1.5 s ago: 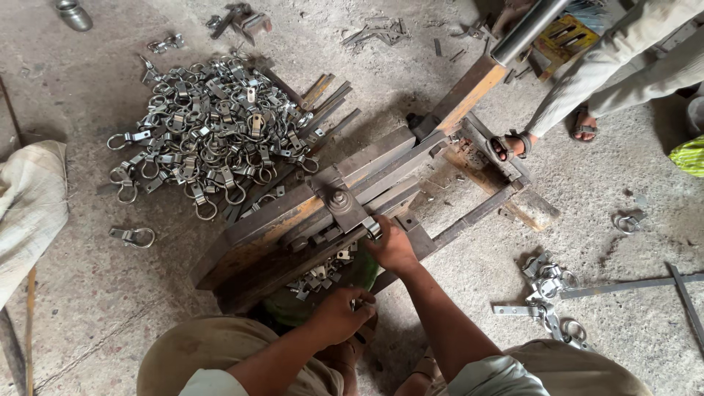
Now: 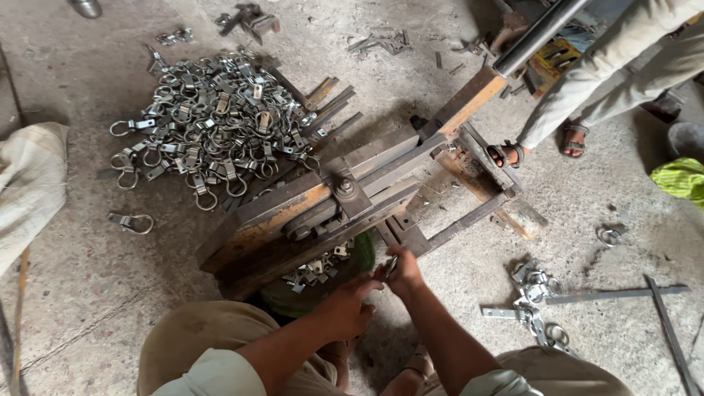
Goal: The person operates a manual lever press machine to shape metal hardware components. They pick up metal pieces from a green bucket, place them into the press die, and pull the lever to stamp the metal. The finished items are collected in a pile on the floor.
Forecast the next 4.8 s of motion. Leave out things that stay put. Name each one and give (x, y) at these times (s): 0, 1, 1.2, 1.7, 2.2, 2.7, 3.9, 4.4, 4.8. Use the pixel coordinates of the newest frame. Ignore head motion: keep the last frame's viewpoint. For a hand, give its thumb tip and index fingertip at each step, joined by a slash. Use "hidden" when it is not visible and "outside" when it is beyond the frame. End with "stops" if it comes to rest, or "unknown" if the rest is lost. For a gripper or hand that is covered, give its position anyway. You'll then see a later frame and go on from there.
metal ring clamp: (389, 267) (380, 236) (377, 236) (383, 236) (405, 216) (377, 228) (452, 227) hidden hidden
metal ring clamp: hidden hidden hidden hidden hidden hidden hidden (355, 297) (371, 290)
left hand: (372, 309)/(379, 288) (380, 310)/(383, 296) (377, 311)/(381, 298) (378, 307)/(379, 295) (379, 309)/(380, 297) (377, 309)/(378, 297) (367, 286)/(367, 288) (357, 268)/(363, 274) (360, 267)/(365, 274)
right hand: (390, 247)/(386, 250) (374, 255)/(387, 233) (373, 256)/(386, 231) (382, 255)/(391, 233) (400, 234)/(412, 218) (370, 240)/(383, 217) (475, 207)/(465, 214) (366, 264)/(355, 288) (377, 261)/(369, 265)

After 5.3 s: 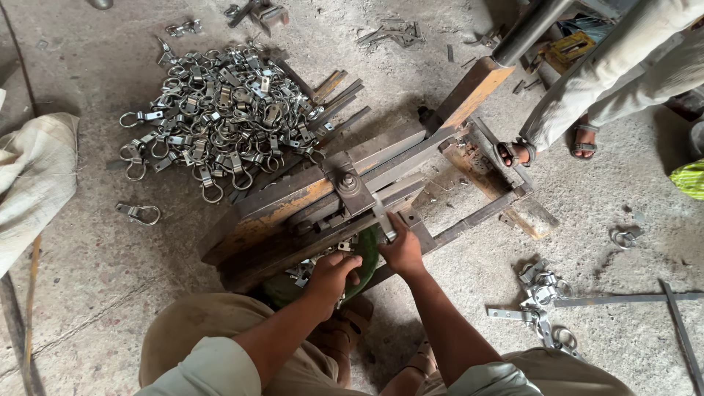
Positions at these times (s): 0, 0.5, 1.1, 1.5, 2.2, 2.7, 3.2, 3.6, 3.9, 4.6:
metal ring clamp: (385, 223) (377, 225) (379, 224) (379, 224) (394, 208) (379, 221) (380, 220) (380, 216) (382, 220) hidden
bunch of metal ring clamps: (340, 295) (340, 297) (338, 298) (334, 295) (332, 288) (330, 284) (333, 285) (339, 288) (336, 290) (348, 283)
left hand: (357, 259)/(361, 266) (358, 259)/(362, 263) (354, 259)/(358, 265) (347, 252)/(351, 257) (342, 246)/(346, 249) (340, 246)/(343, 250) (341, 247)/(345, 249) (339, 247)/(342, 249) (340, 249)/(343, 253) (347, 247)/(351, 249)
right hand: (377, 244)/(391, 210) (376, 249)/(381, 213) (372, 245)/(385, 219) (374, 247)/(391, 217) (385, 226)/(400, 206) (373, 234)/(385, 210) (374, 235)/(386, 210) (373, 230)/(384, 207) (375, 237)/(387, 216) (403, 221)/(404, 213)

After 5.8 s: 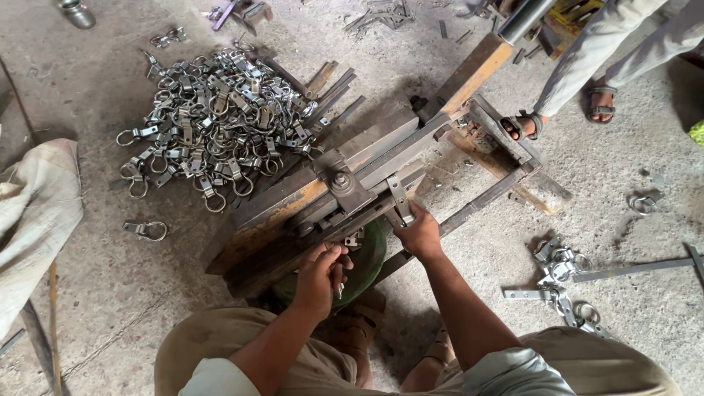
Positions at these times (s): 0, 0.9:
metal ring clamp: (400, 202) (382, 218)
right hand: (394, 228)/(408, 202) (378, 240)/(386, 206)

